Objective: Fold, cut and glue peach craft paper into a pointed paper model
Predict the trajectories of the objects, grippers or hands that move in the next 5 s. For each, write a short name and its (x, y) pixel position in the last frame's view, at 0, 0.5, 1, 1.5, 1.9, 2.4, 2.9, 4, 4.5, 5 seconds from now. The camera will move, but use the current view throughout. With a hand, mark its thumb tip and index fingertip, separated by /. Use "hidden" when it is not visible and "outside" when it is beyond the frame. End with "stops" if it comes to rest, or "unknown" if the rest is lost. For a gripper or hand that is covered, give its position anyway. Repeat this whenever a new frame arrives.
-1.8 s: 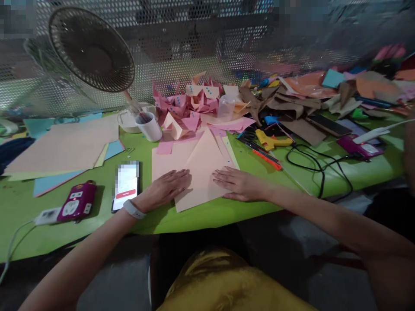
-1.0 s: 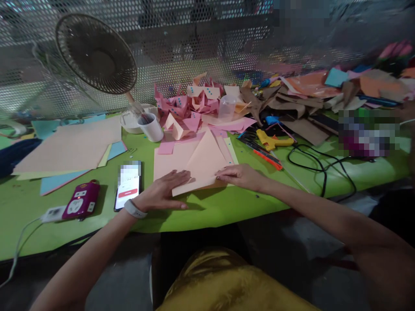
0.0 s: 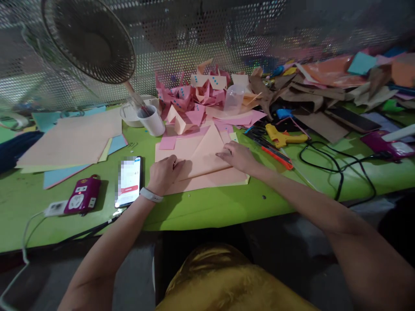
left hand: (183, 162)/(176, 168) (180, 158)/(175, 143) (205, 191)/(212, 166) (204, 192)/(212, 167) stops
right hand: (218, 155)/(225, 157) (218, 153)/(223, 153) (220, 148)/(227, 153) (222, 150)/(227, 151) (222, 150)/(227, 151) (221, 150)/(227, 151) (221, 150)/(227, 151) (229, 180)/(232, 155) (217, 192)/(213, 162) (205, 166)/(214, 168)

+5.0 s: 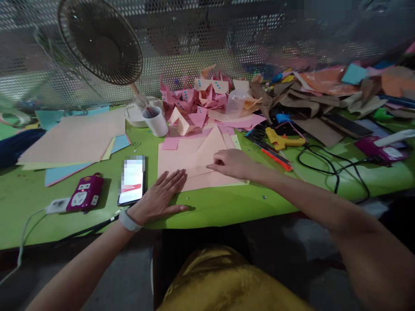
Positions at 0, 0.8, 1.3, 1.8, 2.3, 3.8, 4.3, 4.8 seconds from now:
black craft knife: (270, 150) (270, 150) (270, 150) (270, 150) (270, 150) (233, 133) (234, 147) (233, 158)
left hand: (186, 209)/(189, 176) (186, 208)/(190, 176) (200, 170)/(190, 175) (205, 176)/(191, 185) (175, 174)/(160, 184) (203, 175)/(204, 155) (205, 176)/(205, 158) (206, 181)/(208, 160)
right hand: (207, 166)/(216, 168) (231, 170)/(245, 169) (210, 175)/(224, 173) (211, 176)/(224, 173) (210, 174)/(223, 173) (241, 140)/(241, 144) (235, 153)/(230, 146) (239, 162)/(231, 154)

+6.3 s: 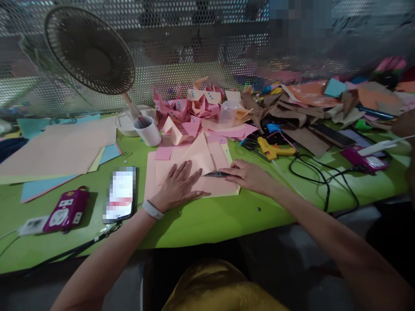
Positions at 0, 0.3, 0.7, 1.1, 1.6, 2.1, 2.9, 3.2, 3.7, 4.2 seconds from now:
black craft knife: (218, 175) (221, 171) (222, 173) (220, 173) (217, 175) (211, 177) (209, 178) (206, 178) (203, 180) (199, 181)
left hand: (201, 194)/(201, 170) (202, 192)/(202, 169) (204, 191)/(204, 166) (196, 200)/(196, 174) (196, 200)/(196, 174) (197, 201)/(196, 173) (189, 205)/(187, 175) (190, 205)/(188, 175) unknown
right hand: (226, 178)/(219, 170) (227, 176)/(222, 169) (228, 177)/(224, 168) (225, 177)/(220, 169) (224, 180)/(220, 172) (218, 182)/(215, 174) (216, 183)/(213, 176) (213, 183)/(209, 176) (211, 185)/(208, 177) (208, 187)/(204, 178)

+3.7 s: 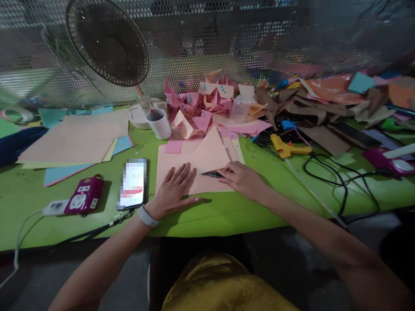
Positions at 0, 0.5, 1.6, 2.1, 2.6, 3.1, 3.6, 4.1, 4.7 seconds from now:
black craft knife: (213, 175) (210, 175) (206, 177) (203, 177) (199, 179) (193, 178) (190, 180) (222, 170) hidden
right hand: (220, 180)/(218, 172) (217, 182)/(214, 173) (214, 183)/(211, 175) (209, 183)/(206, 175) (207, 184)/(204, 176) (201, 184)/(201, 176) (198, 185)/(196, 178) (232, 177)/(227, 168) (237, 161)/(236, 152)

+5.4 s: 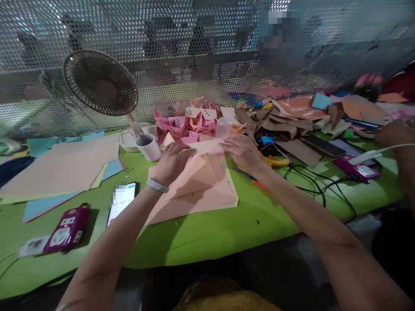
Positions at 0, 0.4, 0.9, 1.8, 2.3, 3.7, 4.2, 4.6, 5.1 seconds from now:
peach paper strip: (206, 147) (217, 142) (215, 151) (220, 150) (219, 149) (214, 149) (214, 153) (226, 151) (215, 150)
left hand: (191, 155)/(196, 153) (201, 145)/(207, 145) (197, 152)/(202, 153) (204, 152)/(208, 151) (204, 149)/(208, 149) (198, 147)/(201, 148) (198, 146)/(201, 148) (206, 147)/(211, 145) (195, 172)/(188, 163)
right hand: (226, 148)/(219, 147) (234, 150)/(226, 149) (229, 162)/(221, 161) (237, 159)/(230, 157) (237, 157)/(229, 155) (224, 161)/(222, 162) (225, 162)/(218, 158) (241, 157)/(232, 153) (224, 160)/(215, 154)

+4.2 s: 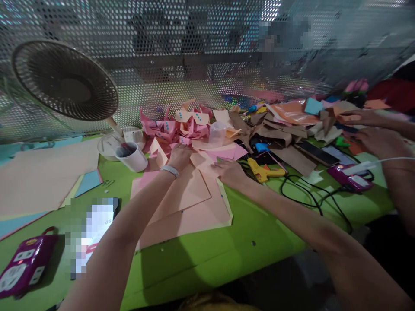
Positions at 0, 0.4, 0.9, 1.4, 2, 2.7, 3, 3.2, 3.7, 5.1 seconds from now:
peach paper folded into a triangle: (190, 189) (189, 187) (186, 195) (174, 219) (183, 211) (190, 212) (193, 212) (187, 212) (179, 214) (186, 212)
peach paper strip: (206, 163) (219, 160) (207, 162) (217, 170) stops
left hand: (189, 154)/(192, 156) (198, 156)/(203, 152) (186, 185)/(178, 174) (181, 186)/(175, 186) (180, 227)/(186, 220) (183, 228)/(185, 223) (182, 227)/(188, 221) (181, 226)/(185, 223) (143, 243)/(147, 240) (173, 221)/(161, 226)
right hand: (218, 173)/(211, 168) (235, 167)/(226, 162) (217, 172)/(207, 165) (195, 184)/(180, 174) (200, 217)/(196, 209) (212, 215)/(206, 215) (239, 206)/(233, 205) (200, 223)/(197, 215) (193, 220)/(193, 222) (202, 215)/(206, 214)

